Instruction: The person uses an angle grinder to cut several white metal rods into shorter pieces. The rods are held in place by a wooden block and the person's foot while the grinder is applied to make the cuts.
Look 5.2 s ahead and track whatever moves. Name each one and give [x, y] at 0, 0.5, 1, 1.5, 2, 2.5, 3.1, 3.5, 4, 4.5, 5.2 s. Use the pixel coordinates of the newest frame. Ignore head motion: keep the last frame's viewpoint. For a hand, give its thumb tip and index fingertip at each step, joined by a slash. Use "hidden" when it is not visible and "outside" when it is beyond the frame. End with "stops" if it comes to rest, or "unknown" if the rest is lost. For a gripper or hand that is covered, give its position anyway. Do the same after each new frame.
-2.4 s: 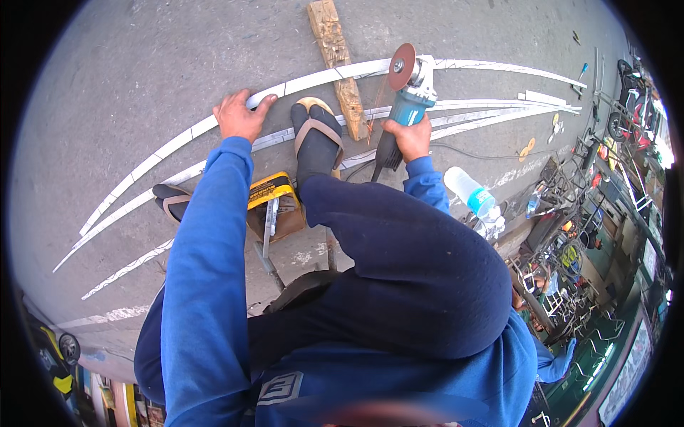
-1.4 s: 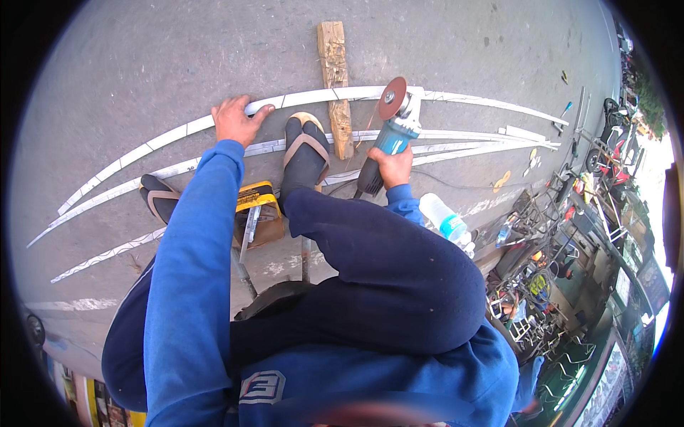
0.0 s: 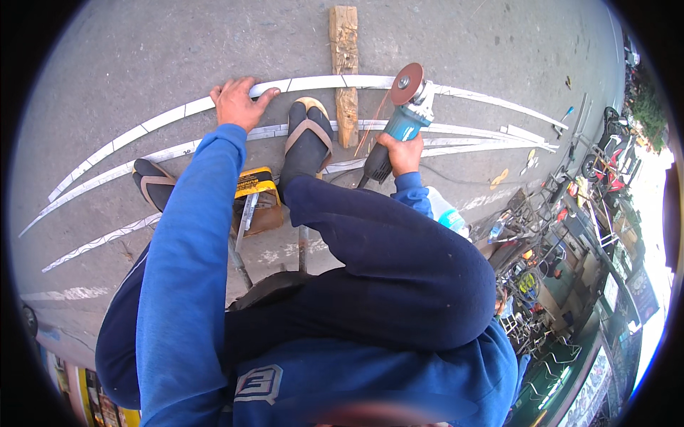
teal angle grinder: [402, 125] [400, 126] [394, 139] [397, 136] [399, 134] [398, 135] [397, 138] [400, 130] stops
right hand: [382, 137]/[394, 128] [378, 137]/[393, 128] [373, 152]/[389, 141] [376, 148]/[391, 138] [379, 147]/[393, 138] [381, 146]/[394, 136] [376, 153]/[389, 142] [396, 147]/[392, 134] [396, 150]/[386, 133] [396, 154]/[383, 138] [398, 153]/[379, 141]

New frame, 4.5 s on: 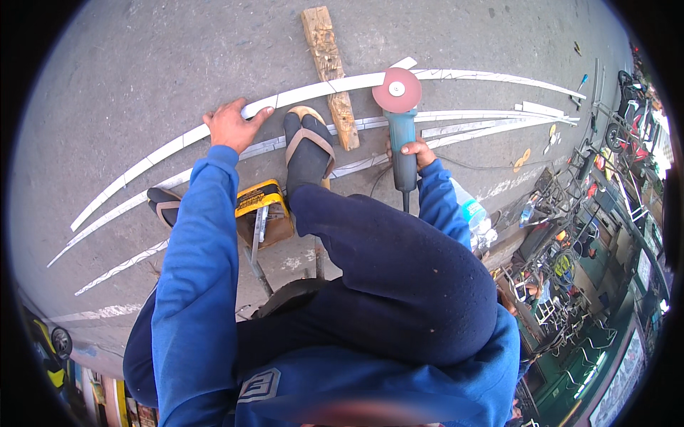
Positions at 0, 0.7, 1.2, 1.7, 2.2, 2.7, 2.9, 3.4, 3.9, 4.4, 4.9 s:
teal angle grinder: [402, 128] [400, 127] [416, 131] [415, 127] [418, 123] [418, 123] [418, 122] [419, 120] stops
long white metal strip with black marks: [237, 114] [237, 112] [250, 112] [251, 111] stops
left hand: [270, 112]/[244, 107] [270, 110]/[242, 103] [289, 105]/[269, 103] [292, 104]/[272, 97] [293, 103]/[275, 96] [293, 103]/[276, 96] [294, 103]/[276, 97] [295, 103]/[278, 96] stops
right hand: [404, 149]/[390, 134] [405, 148]/[386, 138] [404, 156]/[407, 135] [410, 152]/[418, 128] [413, 150]/[422, 125] [413, 150]/[423, 125] [414, 151]/[423, 125] [414, 148]/[424, 123] [416, 144]/[426, 117] stops

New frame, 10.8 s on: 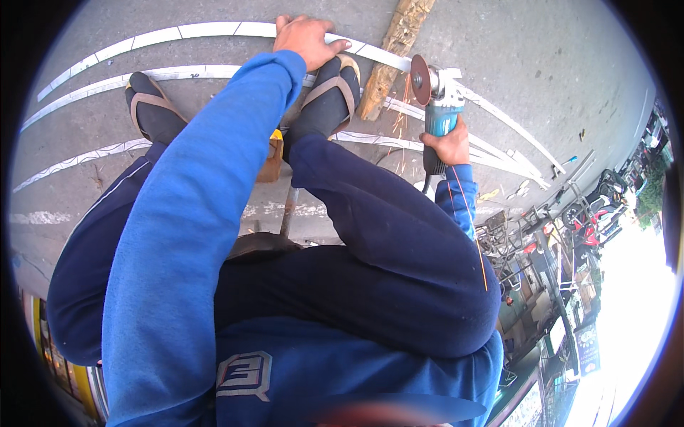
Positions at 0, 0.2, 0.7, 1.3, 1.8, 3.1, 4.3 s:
teal angle grinder: [440, 115] [441, 116] [442, 114] [445, 112] [452, 113] [456, 102] [453, 127]
long white metal strip with black marks: [296, 33] [296, 33] [296, 33] [296, 34] [294, 36] [292, 36] [281, 50]
left hand: [345, 46]/[328, 33] [345, 45]/[328, 32] [346, 46]/[328, 33] [342, 47]/[326, 35] [332, 50]/[329, 42] [330, 50]/[327, 42] [314, 62]/[327, 52]
right hand: [425, 135]/[442, 116] [425, 134]/[441, 116] [425, 134]/[445, 115] [432, 136]/[446, 115] [448, 138]/[457, 110] [460, 133]/[459, 103] [441, 153]/[454, 130]

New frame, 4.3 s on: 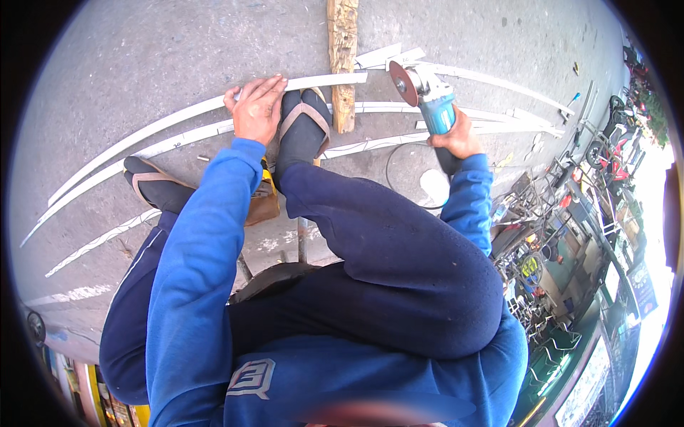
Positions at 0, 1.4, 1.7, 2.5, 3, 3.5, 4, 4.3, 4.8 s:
teal angle grinder: [435, 109] [400, 117] [419, 136] [376, 140] stops
long white metal strip with black marks: [244, 96] [237, 88] [261, 79] [245, 84] stops
left hand: [277, 95]/[285, 82] [282, 80]/[277, 71] [309, 67]/[308, 46] [267, 82]/[244, 78] [272, 82]/[250, 79] stops
right hand: [431, 139]/[438, 112] [391, 143]/[410, 124] [391, 151]/[405, 142] [352, 154]/[373, 143] stops

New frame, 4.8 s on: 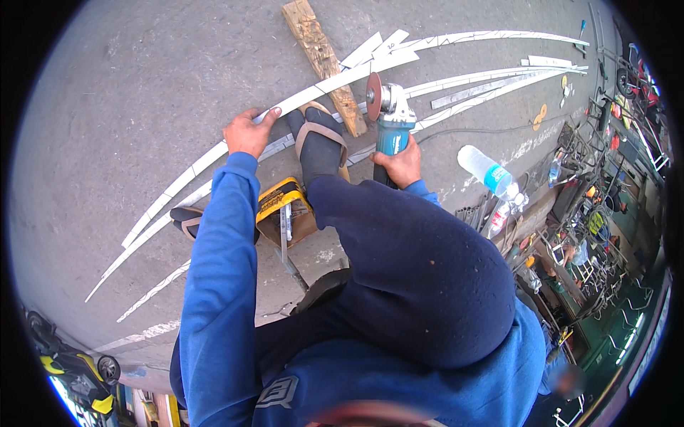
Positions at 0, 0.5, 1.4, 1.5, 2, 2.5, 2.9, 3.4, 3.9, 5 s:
teal angle grinder: [394, 130] [395, 128] [396, 121] [395, 124] [399, 122] [400, 122] [400, 109] [403, 102] [399, 122] [405, 101]

